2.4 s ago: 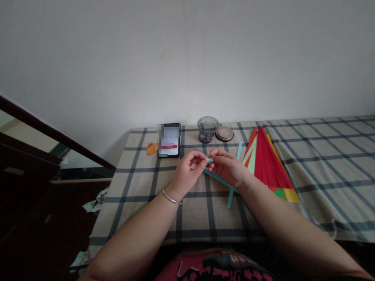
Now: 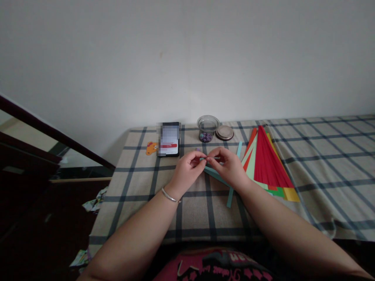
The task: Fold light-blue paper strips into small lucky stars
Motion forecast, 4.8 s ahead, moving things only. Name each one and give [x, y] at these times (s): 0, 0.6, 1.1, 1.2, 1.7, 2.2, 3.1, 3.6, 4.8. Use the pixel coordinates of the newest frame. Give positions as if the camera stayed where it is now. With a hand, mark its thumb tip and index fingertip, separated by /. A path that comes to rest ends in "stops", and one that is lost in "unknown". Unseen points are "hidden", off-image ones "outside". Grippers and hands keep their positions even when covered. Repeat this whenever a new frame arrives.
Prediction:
left hand: [204, 161]/[206, 158] [201, 161]/[205, 159] [201, 158]/[203, 157] [203, 158]/[205, 159] [204, 159]/[207, 159] [204, 158]/[210, 154] [205, 160]/[208, 156] [205, 160]/[208, 156] [207, 160]/[212, 154]

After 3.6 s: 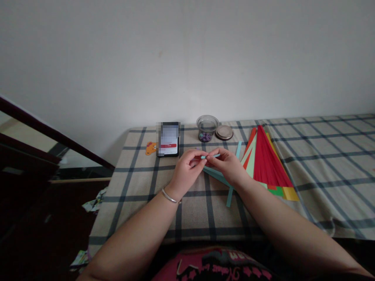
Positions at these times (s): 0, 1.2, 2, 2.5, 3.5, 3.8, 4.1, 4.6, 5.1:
left hand: [205, 160]/[207, 156] [207, 160]/[212, 154] [204, 158]/[206, 154] [206, 159]/[209, 157] [207, 161]/[212, 155] [204, 158]/[207, 155] [204, 160]/[208, 158] [207, 164]/[212, 162] [205, 162]/[208, 156]

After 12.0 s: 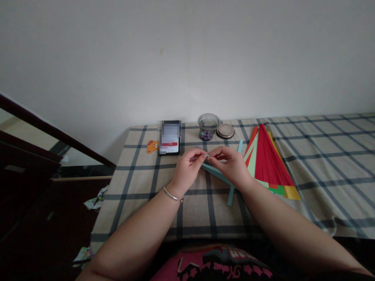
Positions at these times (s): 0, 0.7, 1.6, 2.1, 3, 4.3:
left hand: [206, 155]/[206, 155] [207, 156]/[208, 156] [207, 156]/[208, 155] [208, 157]/[209, 157] [210, 162]/[210, 156] [207, 157]/[205, 153]

